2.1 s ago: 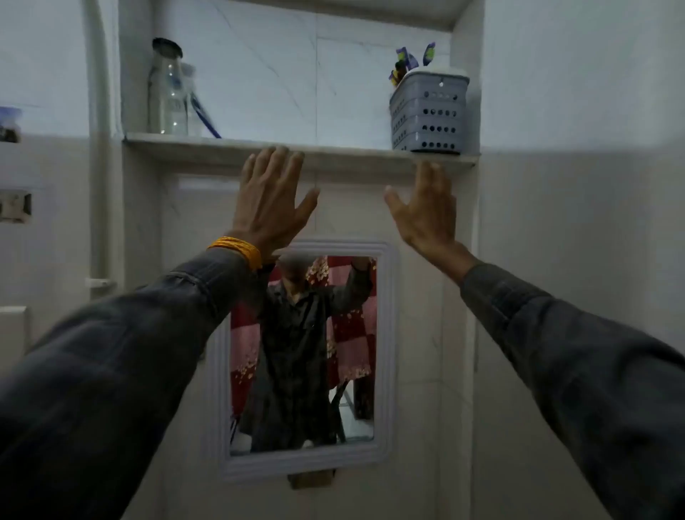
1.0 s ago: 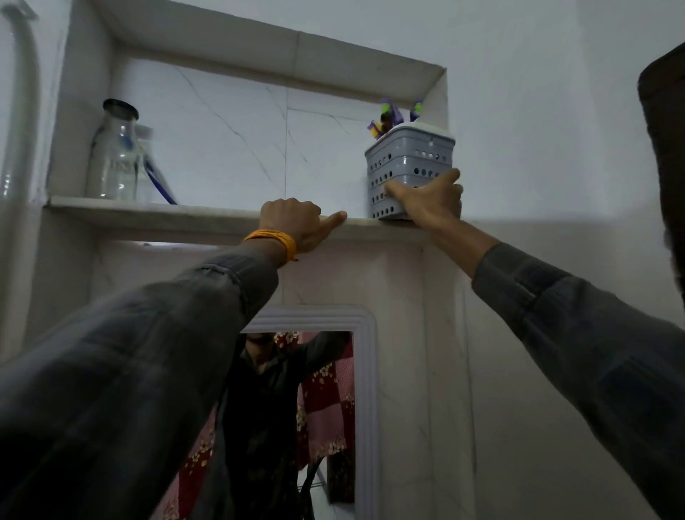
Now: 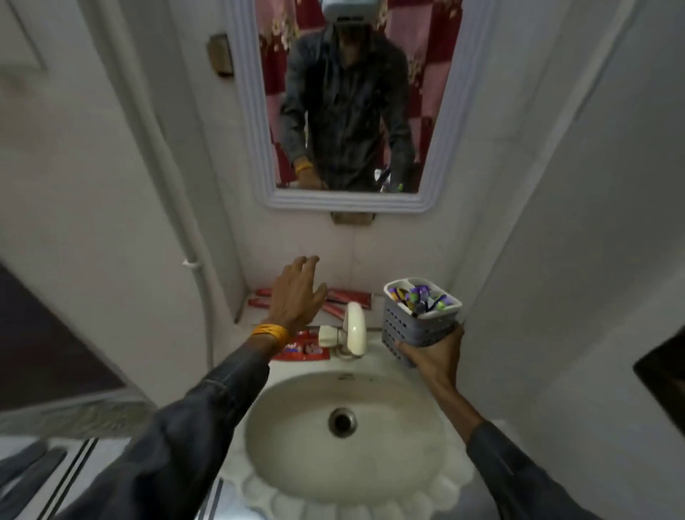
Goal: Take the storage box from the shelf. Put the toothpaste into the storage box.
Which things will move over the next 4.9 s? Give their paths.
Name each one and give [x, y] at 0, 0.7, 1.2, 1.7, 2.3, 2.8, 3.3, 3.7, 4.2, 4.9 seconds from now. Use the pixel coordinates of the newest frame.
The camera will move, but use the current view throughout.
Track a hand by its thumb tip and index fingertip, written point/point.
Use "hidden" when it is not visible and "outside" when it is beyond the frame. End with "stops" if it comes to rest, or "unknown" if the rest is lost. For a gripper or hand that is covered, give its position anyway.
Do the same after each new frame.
gray perforated storage box: [420, 319] [407, 333] [406, 332] [405, 329] stops
flattened wide red toothpaste tube: [303, 351] [304, 348] [337, 256] [390, 307] [387, 317] [384, 312] [386, 312] hidden hidden hidden
small red toothpaste tube: [307, 332] [307, 332] [307, 332] [307, 332] [296, 326] [296, 286] [360, 267] [376, 294] hidden hidden
left hand: [326, 284]/[316, 260] [295, 356]/[288, 349] [346, 271]/[344, 265] [382, 311]/[381, 308] [285, 323]/[284, 325] [301, 315]/[295, 315] [371, 293]/[368, 285] [371, 305]/[377, 299] [297, 301]/[300, 294] [346, 305]/[345, 294]
right hand: [399, 345]/[434, 327] [376, 370]/[420, 340] [375, 369]/[417, 340] [372, 361]/[418, 335] [376, 367]/[418, 338] [369, 354]/[416, 330] [373, 359]/[409, 328] [372, 361]/[406, 328] [367, 352]/[410, 333] [376, 367]/[410, 329]

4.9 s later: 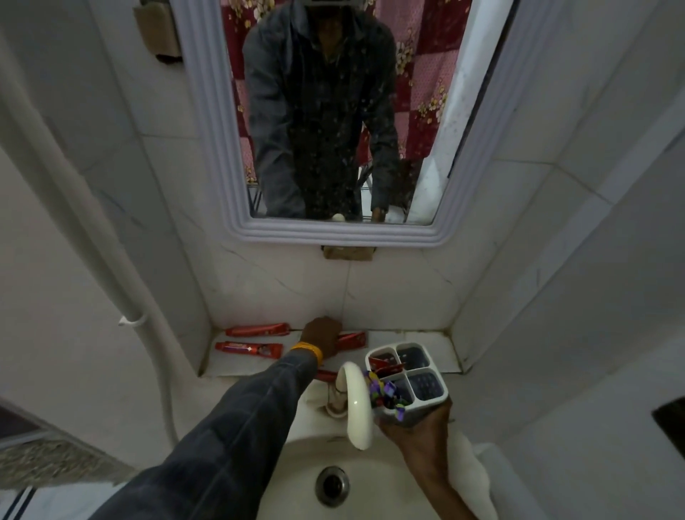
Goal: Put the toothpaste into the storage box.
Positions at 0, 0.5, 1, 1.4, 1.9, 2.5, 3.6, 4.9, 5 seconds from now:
red toothpaste tube with white cap: [347, 341] [415, 321] [459, 353] [442, 372] [418, 364] [416, 362] [428, 366] [412, 357] [412, 360]
slim red toothpaste tube: [326, 376] [326, 376] [326, 376] [326, 376] [326, 376] [314, 392] [447, 355] hidden hidden
small red toothpaste tube: [249, 348] [249, 348] [249, 348] [249, 348] [249, 348] [249, 348] [249, 348] [275, 347] [291, 344]
left hand: [337, 348]/[335, 333] [407, 320]/[403, 306] [433, 344]/[425, 329] [409, 353]/[408, 354] [302, 374]/[306, 371] [289, 370]/[287, 365] [401, 339]/[393, 325] [277, 347]/[278, 334] [284, 343]/[284, 329]

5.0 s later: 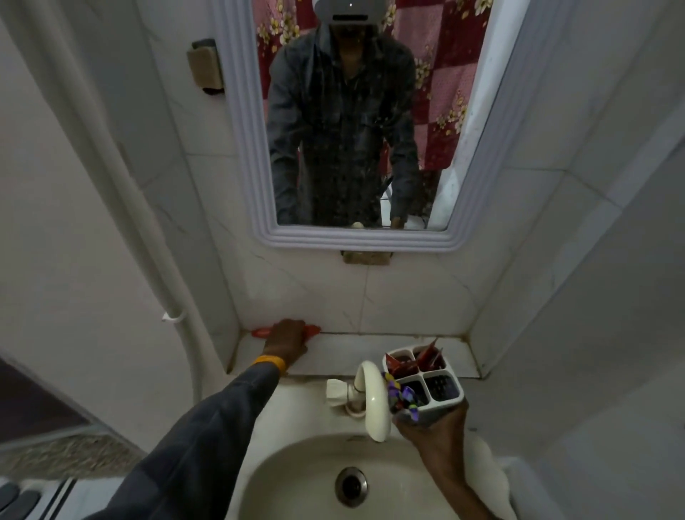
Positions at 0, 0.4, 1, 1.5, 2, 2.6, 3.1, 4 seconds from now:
gray perforated storage box: [423, 383] [420, 384] [427, 397] [426, 387] [423, 387] [425, 399] [427, 392] [461, 334]
red toothpaste tube with white cap: [427, 356] [427, 355] [429, 358] [431, 360] [429, 359] hidden hidden [469, 313]
small red toothpaste tube: [313, 343] [417, 323] [448, 387] [437, 385] [435, 382] hidden hidden hidden
narrow orange-red toothpaste tube: [286, 331] [286, 331] [286, 331] [286, 331] [317, 332] [452, 379] [438, 384] [480, 335]
left hand: [306, 343]/[306, 330] [421, 330]/[412, 317] [440, 366]/[440, 365] [295, 337]/[292, 316] [320, 340]/[315, 329] [454, 370]/[453, 362] [438, 361]/[437, 363] [419, 322]/[409, 301]
right hand: [392, 428]/[429, 383] [390, 422]/[435, 386] [388, 419]/[428, 384] [391, 429]/[431, 385] [391, 427]/[433, 384] [389, 417]/[431, 384] [391, 426]/[440, 390] [428, 363]/[476, 349]

